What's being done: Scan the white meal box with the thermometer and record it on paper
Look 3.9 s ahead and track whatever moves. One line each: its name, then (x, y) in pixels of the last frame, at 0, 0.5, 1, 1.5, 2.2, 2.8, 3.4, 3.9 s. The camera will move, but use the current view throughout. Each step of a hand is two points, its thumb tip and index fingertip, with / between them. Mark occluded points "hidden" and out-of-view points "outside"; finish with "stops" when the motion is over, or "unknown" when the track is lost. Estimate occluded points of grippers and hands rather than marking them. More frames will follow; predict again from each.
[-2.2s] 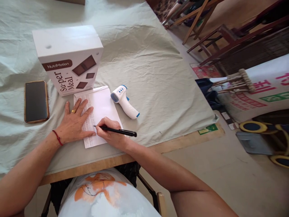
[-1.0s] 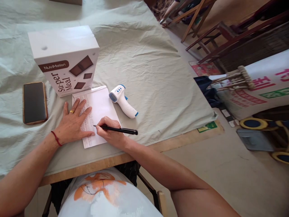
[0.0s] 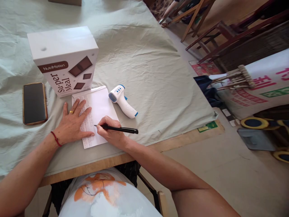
white Super Meal box: (66, 64) (66, 64) (66, 64) (64, 65) (59, 64) (75, 80) (72, 81) (75, 80)
white and blue infrared thermometer: (123, 101) (123, 101) (123, 101) (123, 101) (123, 101) (118, 96) (105, 107) (100, 109)
black pen: (116, 128) (117, 129) (111, 121) (110, 117) (111, 120) stops
left hand: (92, 132)/(90, 109) (92, 132)/(91, 109) (87, 124)/(85, 111) (68, 92)/(53, 74) (55, 91)/(57, 89) (72, 102)/(68, 92) (74, 106)/(68, 94) (75, 106)/(67, 93)
right hand: (99, 126)/(101, 129) (99, 126)/(101, 129) (109, 114)/(98, 106) (96, 131)/(95, 114) (96, 132)/(94, 114) (110, 110)/(113, 98) (103, 115)/(99, 113) (94, 116)/(94, 114)

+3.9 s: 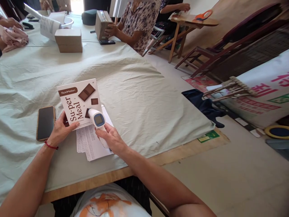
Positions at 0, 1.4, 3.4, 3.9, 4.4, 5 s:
white Super Meal box: (80, 104) (80, 105) (69, 93) stops
white and blue infrared thermometer: (99, 125) (120, 113) (121, 120) stops
black pen: (105, 132) (105, 132) (118, 140) (118, 145) (118, 146) (114, 144)
right hand: (95, 131)/(95, 129) (113, 118)/(113, 115) (101, 137)/(96, 136) (101, 141)/(97, 140) (101, 142)/(99, 140) (100, 143)/(99, 146)

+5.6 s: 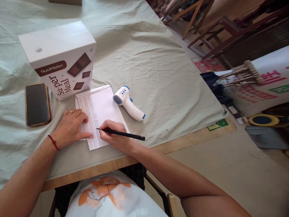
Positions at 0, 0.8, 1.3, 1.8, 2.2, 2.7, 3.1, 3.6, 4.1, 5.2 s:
black pen: (121, 133) (121, 134) (121, 135) (122, 133) (122, 133) (123, 134) (123, 134) (124, 133) (124, 133) (109, 121)
left hand: (92, 136)/(85, 124) (92, 134)/(85, 124) (92, 134)/(84, 124) (92, 133)/(85, 124) (92, 134)/(84, 124) (92, 134)/(85, 124) (92, 134)/(84, 124) (92, 133)/(85, 124) (91, 133)/(85, 124) (87, 130)/(84, 121)
right hand: (102, 130)/(102, 134) (102, 130)/(102, 134) (103, 130)/(102, 134) (103, 131)/(103, 134) (104, 130)/(104, 134) (104, 130)/(104, 134) (105, 130)/(105, 134) (105, 130)/(105, 134) (106, 130)/(106, 134) (108, 110)/(96, 107)

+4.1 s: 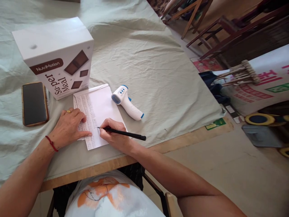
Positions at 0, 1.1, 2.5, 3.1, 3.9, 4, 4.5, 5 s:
white Super Meal box: (57, 60) (57, 60) (54, 64) (59, 62) (72, 74) (73, 74) (70, 74) (70, 75)
white and blue infrared thermometer: (126, 103) (126, 103) (126, 103) (126, 103) (121, 96) (119, 91) (114, 104) (100, 108)
black pen: (122, 133) (110, 120) hidden hidden (114, 119) stops
left hand: (90, 133)/(83, 124) (86, 130)/(82, 121) (62, 94)/(48, 82) (65, 94)/(55, 90) (67, 97)/(62, 89) (65, 95)/(62, 87) (70, 97)/(63, 89) (71, 98)/(64, 91)
right hand: (104, 129)/(104, 134) (106, 109)/(94, 106) (99, 140)/(89, 115) (100, 140)/(89, 115) (121, 104)/(121, 102) (119, 101)/(118, 96) (107, 114)/(109, 111) (95, 117)/(92, 110)

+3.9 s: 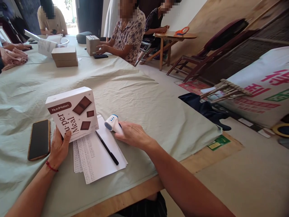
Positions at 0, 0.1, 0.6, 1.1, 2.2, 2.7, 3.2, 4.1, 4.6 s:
white Super Meal box: (73, 115) (73, 115) (71, 114) (72, 115) (71, 115) (65, 112) (67, 107) (67, 110) (67, 110)
white and blue infrared thermometer: (116, 125) (112, 121) (104, 135) (94, 139) (115, 128) (119, 124) (114, 124) (117, 129) (117, 129)
black pen: (107, 147) (107, 147) (107, 147) (107, 147) (107, 147) (107, 147) (107, 147) (113, 148) (108, 161)
left hand: (69, 131)/(66, 124) (67, 129)/(66, 122) (72, 131)/(67, 124) (73, 131)/(68, 125) (75, 133)/(67, 129) (70, 131)/(60, 127) (69, 127)/(59, 121) (95, 166)/(88, 136) (93, 166)/(87, 137)
right hand: (117, 133)/(118, 130) (114, 130)/(114, 126) (100, 144)/(103, 141) (91, 147)/(89, 141) (110, 133)/(107, 131) (112, 129)/(109, 128) (114, 130)/(118, 127) (106, 148)/(104, 134) (91, 155)/(88, 150)

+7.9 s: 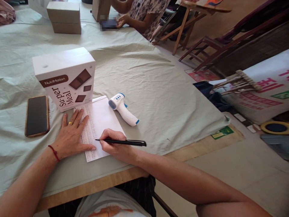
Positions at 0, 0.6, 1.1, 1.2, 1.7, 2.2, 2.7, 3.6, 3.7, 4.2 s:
right hand: (103, 141)/(102, 144) (103, 141)/(103, 145) (103, 137)/(102, 137) (104, 137)/(102, 136) (104, 141)/(104, 143) stops

